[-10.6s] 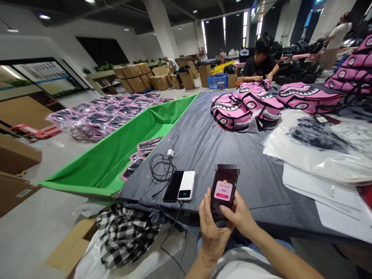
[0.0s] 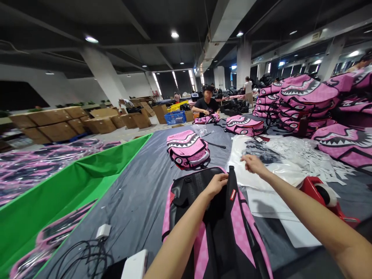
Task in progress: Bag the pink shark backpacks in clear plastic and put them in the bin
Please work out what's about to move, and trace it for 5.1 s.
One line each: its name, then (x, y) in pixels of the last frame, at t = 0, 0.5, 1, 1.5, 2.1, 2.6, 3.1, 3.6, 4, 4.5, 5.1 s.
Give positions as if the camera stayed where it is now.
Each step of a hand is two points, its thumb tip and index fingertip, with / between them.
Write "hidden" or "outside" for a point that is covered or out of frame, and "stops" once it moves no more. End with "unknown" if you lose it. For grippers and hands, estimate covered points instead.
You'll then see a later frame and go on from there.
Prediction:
pink shark backpack: (212, 225) (212, 222) (207, 218) (206, 210) (211, 217) (212, 222) (216, 242) (214, 228) (205, 214) (204, 229) (211, 240)
left hand: (231, 183)/(235, 180) (231, 181)/(231, 176) (235, 179)/(236, 180) (231, 178)/(236, 176) (234, 184)/(235, 187) (239, 177)/(237, 167) (229, 207)/(231, 209) (189, 201)/(189, 215) (180, 176)/(177, 180) (188, 195)/(185, 187) (193, 191)/(190, 191)
right hand: (239, 155)/(241, 162) (238, 163)/(239, 168) (348, 150)/(326, 160) (232, 163)/(236, 162) (236, 190)/(240, 185) (247, 167)/(251, 167) (214, 164)/(216, 159) (209, 179)/(210, 167) (204, 184)/(204, 172) (205, 193)/(204, 182) (201, 195)/(205, 182)

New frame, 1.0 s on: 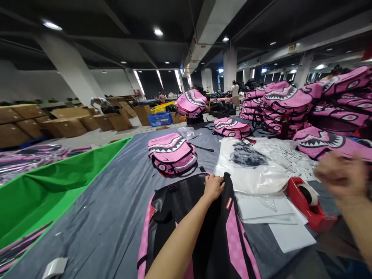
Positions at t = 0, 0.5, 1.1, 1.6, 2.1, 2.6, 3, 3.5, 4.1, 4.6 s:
pink shark backpack: (195, 229) (193, 220) (199, 228) (198, 236) (203, 259) (202, 238) (192, 224) (191, 242) (200, 251) (199, 242)
left hand: (224, 183)/(225, 184) (220, 182)/(224, 179) (223, 188)/(224, 190) (227, 181)/(225, 170) (217, 218)/(219, 218) (172, 215)/(171, 231) (163, 184)/(159, 189) (172, 206)/(168, 196) (179, 199)/(176, 198) (197, 208)/(185, 196)
right hand: (327, 150)/(308, 160) (220, 166)/(224, 165) (224, 195)/(228, 189) (235, 171)/(239, 171) (199, 170)/(202, 163) (196, 184)/(196, 171) (190, 190)/(191, 177) (192, 201)/(190, 188) (188, 203)/(192, 188) (192, 194)/(190, 186)

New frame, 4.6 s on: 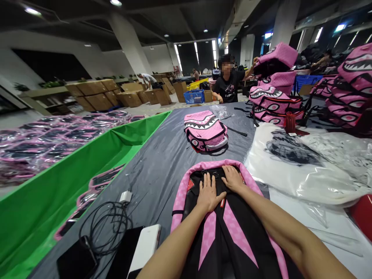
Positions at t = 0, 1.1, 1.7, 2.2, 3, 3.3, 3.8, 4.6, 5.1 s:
pink shark backpack: (224, 221) (222, 210) (222, 209) (221, 209) (218, 206) (221, 205) (220, 208) (217, 204) (215, 208)
left hand: (225, 190)/(214, 175) (219, 179)/(212, 171) (211, 175)/(206, 167) (213, 176)/(211, 170) (213, 173)/(209, 167) (212, 172)/(210, 166) (211, 164)/(207, 160) (229, 247)/(227, 247) (221, 208)/(220, 190)
right hand: (222, 175)/(221, 167) (216, 167)/(219, 164) (220, 162)/(220, 161) (195, 171)/(188, 168) (194, 167)/(197, 164) (206, 164)/(207, 160) (203, 229)/(193, 202) (218, 200)/(213, 200) (219, 267)/(218, 262)

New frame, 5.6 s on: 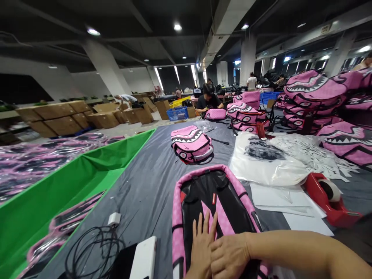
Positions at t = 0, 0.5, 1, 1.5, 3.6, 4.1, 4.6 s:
pink shark backpack: (214, 223) (212, 217) (210, 215) (214, 213) hidden (216, 215) (216, 215)
clear plastic bag: hidden hidden (269, 158) (258, 157) (231, 203) (211, 166) (199, 161)
left hand: (216, 233)/(216, 214) (220, 202)/(216, 189) (216, 201)/(213, 188) (218, 200)/(214, 187) unknown
right hand: (215, 276)/(217, 269) (223, 189)/(220, 184) (247, 167)/(248, 170) (236, 152)/(236, 152) (297, 203)/(294, 197) (244, 144)/(253, 149) (230, 165)/(227, 169)

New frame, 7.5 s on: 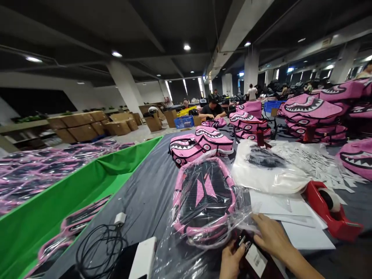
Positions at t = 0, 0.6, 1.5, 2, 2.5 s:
left hand: (246, 244)/(244, 238) (245, 246)/(244, 241) (252, 255)/(254, 253) (260, 274)/(263, 268) (258, 272)/(275, 266)
right hand: (259, 233)/(250, 221) (256, 263)/(259, 265) (267, 257)/(268, 260) outside/(268, 273) (266, 229)/(260, 215)

